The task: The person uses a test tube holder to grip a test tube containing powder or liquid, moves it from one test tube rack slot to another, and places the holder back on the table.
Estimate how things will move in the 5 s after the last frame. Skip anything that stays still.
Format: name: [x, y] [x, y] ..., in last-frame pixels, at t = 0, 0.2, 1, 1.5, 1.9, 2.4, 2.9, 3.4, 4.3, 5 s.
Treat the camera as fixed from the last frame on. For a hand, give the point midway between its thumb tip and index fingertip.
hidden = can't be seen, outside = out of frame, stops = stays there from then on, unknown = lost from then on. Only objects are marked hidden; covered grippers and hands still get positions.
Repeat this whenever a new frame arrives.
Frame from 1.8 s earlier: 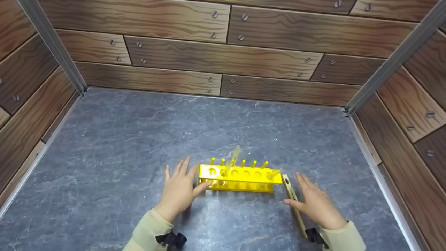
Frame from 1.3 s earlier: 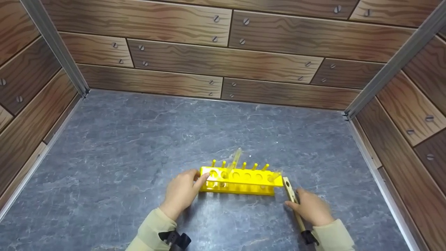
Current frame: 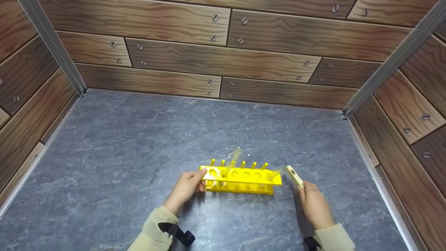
wooden test tube holder: [302, 185] [303, 184] [305, 179] [300, 179] [295, 177] [286, 177] [280, 177] [270, 176] [256, 174] [253, 173]
right hand: [304, 187] [305, 186] [306, 182] [301, 181] [295, 181] [286, 181] [281, 180] [272, 180] [259, 177] [257, 179]

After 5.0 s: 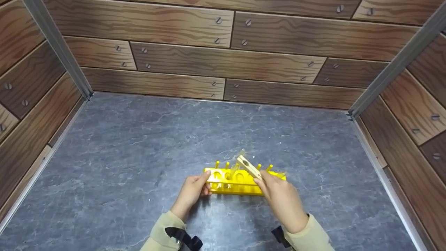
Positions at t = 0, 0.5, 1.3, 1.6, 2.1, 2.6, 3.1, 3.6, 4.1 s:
wooden test tube holder: [258, 175] [256, 174] [250, 176] [249, 176] [248, 178] [248, 178] stops
right hand: [262, 182] [259, 181] [254, 182] [254, 181] [253, 182] stops

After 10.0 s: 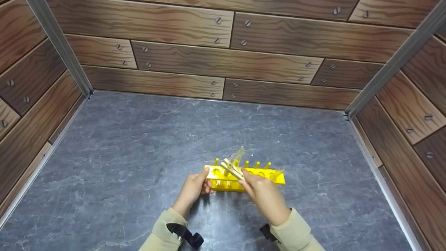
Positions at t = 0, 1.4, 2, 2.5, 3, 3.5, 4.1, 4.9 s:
wooden test tube holder: [242, 177] [241, 172] [239, 172] [237, 173] [235, 174] [234, 175] [232, 176] [231, 177]
glass test tube: [229, 167] [227, 161] [224, 162] [223, 163] [221, 165] [220, 167] [218, 168] [217, 170]
right hand: [246, 177] [244, 171] [241, 171] [240, 173] [238, 174] [237, 175] [236, 178] [235, 178]

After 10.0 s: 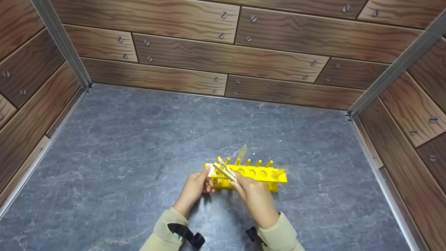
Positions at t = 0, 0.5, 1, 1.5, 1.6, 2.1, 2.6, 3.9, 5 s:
wooden test tube holder: [235, 178] [236, 178] [236, 177] [237, 176] [237, 175] [239, 174] [241, 171] [251, 172] [259, 172]
right hand: [239, 179] [239, 178] [240, 177] [241, 176] [241, 176] [242, 174] [243, 173] [255, 173] [263, 174]

